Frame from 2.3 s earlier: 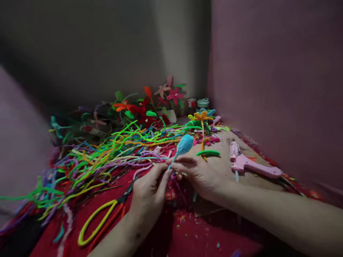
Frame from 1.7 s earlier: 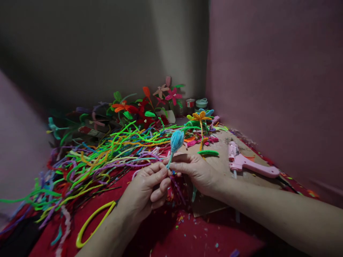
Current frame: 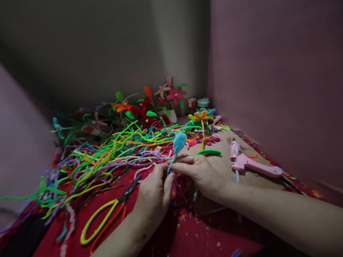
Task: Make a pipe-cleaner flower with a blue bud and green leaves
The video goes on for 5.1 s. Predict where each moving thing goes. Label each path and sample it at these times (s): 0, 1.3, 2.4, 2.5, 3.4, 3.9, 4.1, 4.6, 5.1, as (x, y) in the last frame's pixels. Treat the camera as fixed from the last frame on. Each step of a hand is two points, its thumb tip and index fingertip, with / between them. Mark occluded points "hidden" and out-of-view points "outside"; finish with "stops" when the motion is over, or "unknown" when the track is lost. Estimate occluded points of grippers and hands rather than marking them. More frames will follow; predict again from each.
left hand: (172, 175)/(173, 170) (172, 167)/(173, 168) (174, 169)/(173, 176) (174, 167)/(173, 175) (170, 173)/(172, 163) (168, 170)/(172, 166) (171, 168)/(173, 167) (171, 169)/(174, 168) (172, 166)/(171, 173)

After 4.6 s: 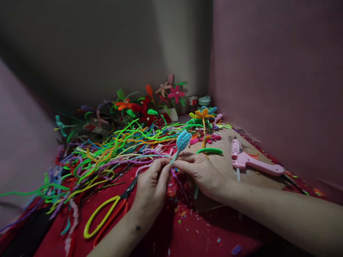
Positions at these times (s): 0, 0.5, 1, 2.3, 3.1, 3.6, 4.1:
left hand: (172, 167)/(175, 165) (173, 163)/(172, 170) (176, 168)/(178, 167) (173, 171)/(178, 170) (174, 171)/(178, 170) (173, 166)/(175, 172) (173, 168)/(175, 176)

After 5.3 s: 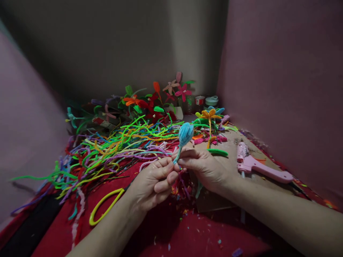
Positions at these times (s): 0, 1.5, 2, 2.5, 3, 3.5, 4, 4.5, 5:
blue pipe-cleaner bud on stem: (184, 139) (187, 143) (189, 141) (190, 138) (189, 139) (189, 139) (189, 141) (193, 139) (196, 139)
left hand: (177, 164)/(177, 167) (178, 165)/(178, 174) (176, 131)/(174, 126) (174, 124)/(172, 120) (168, 113)/(166, 111) (175, 119)/(171, 116) (181, 117)/(178, 114) (187, 105)/(185, 105) (181, 157)/(179, 156)
right hand: (179, 163)/(179, 159) (179, 161)/(171, 160) (179, 159)/(175, 158) (184, 153)/(178, 154) (183, 153)/(177, 155) (183, 155)/(176, 155) (183, 158)/(177, 158) (184, 153)/(182, 155) (187, 150)/(184, 151)

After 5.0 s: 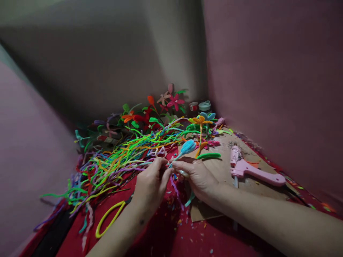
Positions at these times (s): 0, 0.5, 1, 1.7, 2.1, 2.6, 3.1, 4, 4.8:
blue pipe-cleaner bud on stem: (184, 150) (179, 151) (177, 150) (175, 150) (172, 150) (172, 150) (173, 149) (177, 150) (176, 151)
left hand: (172, 169)/(171, 167) (169, 171)/(170, 175) (169, 171)/(169, 178) (169, 172)/(169, 178) (168, 174)/(167, 179) (171, 172)/(170, 184) (170, 173)/(170, 181) (170, 173)/(173, 176) (167, 174)/(168, 176)
right hand: (174, 163)/(173, 164) (169, 168)/(168, 171) (168, 171)/(170, 167) (168, 171)/(167, 169) (168, 173)/(165, 171) (169, 172)/(168, 169) (169, 171)/(167, 169) (170, 170)/(169, 171) (168, 172)/(166, 171)

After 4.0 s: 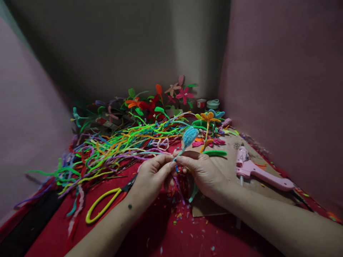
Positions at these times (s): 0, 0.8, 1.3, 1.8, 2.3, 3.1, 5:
blue pipe-cleaner bud on stem: (187, 141) (187, 140) (188, 141) (190, 141) (189, 141) (187, 140) (183, 150)
left hand: (177, 163)/(179, 167) (174, 163)/(175, 166) (175, 168)/(178, 169) (176, 164)/(176, 173) stops
right hand: (177, 159)/(176, 161) (176, 161)/(174, 160) (177, 160)/(176, 160) (176, 159)/(176, 158) (176, 160)/(178, 159) (176, 161)/(178, 159) (171, 172)/(165, 166)

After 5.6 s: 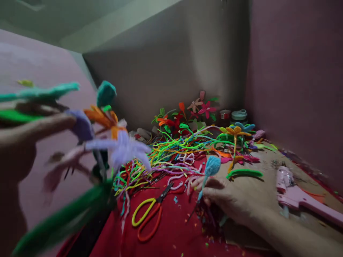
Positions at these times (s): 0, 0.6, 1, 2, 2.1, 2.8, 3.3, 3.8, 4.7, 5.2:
orange pipe-cleaner flower with green leaves: (164, 121) (164, 121) (164, 121) (152, 119) (150, 116) (156, 142) (150, 134) (161, 120) (169, 112) (173, 107)
red pipe-cleaner flower with orange bud: (178, 119) (178, 119) (178, 119) (178, 119) (178, 119) (178, 119) (178, 119) (178, 119) (178, 119) (176, 95)
pink and peach pipe-cleaner flowers: (202, 109) (202, 109) (202, 109) (202, 109) (202, 109) (202, 109) (202, 109) (202, 109) (202, 109) (207, 125)
right hand: (201, 191)/(197, 191) (205, 199)/(203, 194) (205, 195)/(201, 192) (203, 188)/(199, 184) (202, 190)/(198, 187) (202, 192)/(198, 190) (202, 191)/(197, 190) (202, 193)/(197, 191) (202, 192)/(197, 188) (204, 190)/(201, 188)

